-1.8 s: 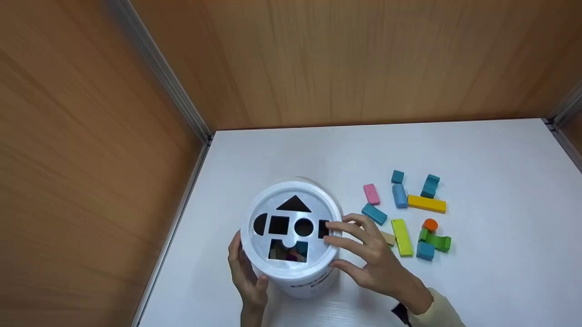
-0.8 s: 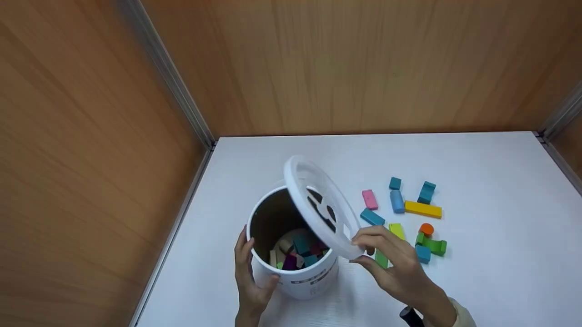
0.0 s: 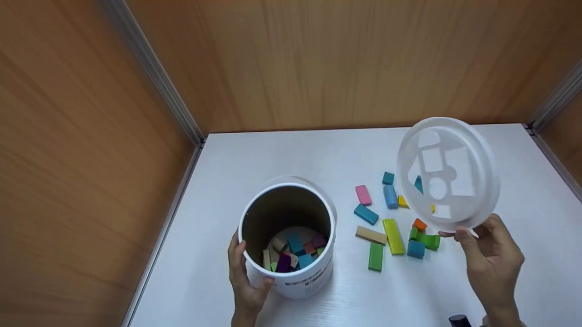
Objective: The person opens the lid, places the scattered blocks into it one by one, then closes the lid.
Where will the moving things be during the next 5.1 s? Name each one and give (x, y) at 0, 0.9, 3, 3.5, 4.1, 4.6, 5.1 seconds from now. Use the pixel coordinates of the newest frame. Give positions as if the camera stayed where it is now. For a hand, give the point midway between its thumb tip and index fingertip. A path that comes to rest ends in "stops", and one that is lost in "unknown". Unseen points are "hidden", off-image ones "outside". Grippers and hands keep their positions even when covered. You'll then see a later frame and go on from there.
white shape-sorter lid: (448, 174) (519, 204) (529, 251) stops
right hand: (456, 219) (540, 237) unknown

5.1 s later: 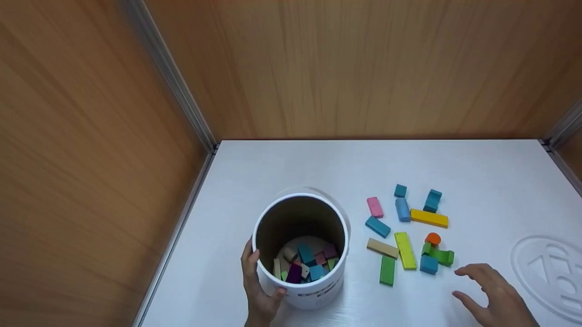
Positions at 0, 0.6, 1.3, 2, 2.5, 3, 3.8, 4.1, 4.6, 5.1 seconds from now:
green rectangular block: (387, 270) (387, 270) (387, 270) (387, 270) (387, 266) (386, 276) (386, 281) (385, 279) (388, 258) (387, 229)
right hand: (449, 287) (403, 284) (378, 284) (375, 290) (375, 291) (374, 290) (374, 285) (373, 282) (374, 260) (376, 235)

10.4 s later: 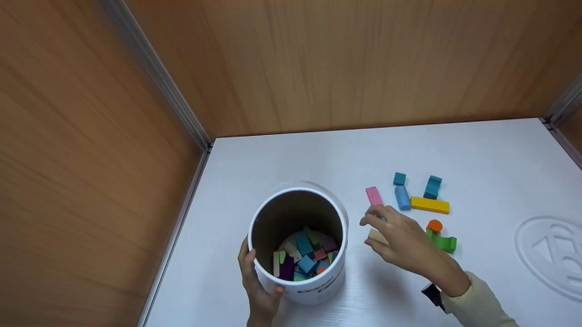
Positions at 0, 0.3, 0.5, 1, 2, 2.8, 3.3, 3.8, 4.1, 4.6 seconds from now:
right hand: (358, 234) (362, 237) (366, 240) (377, 248) (382, 251) (383, 246) (383, 242) (381, 238) (379, 234) (381, 230)

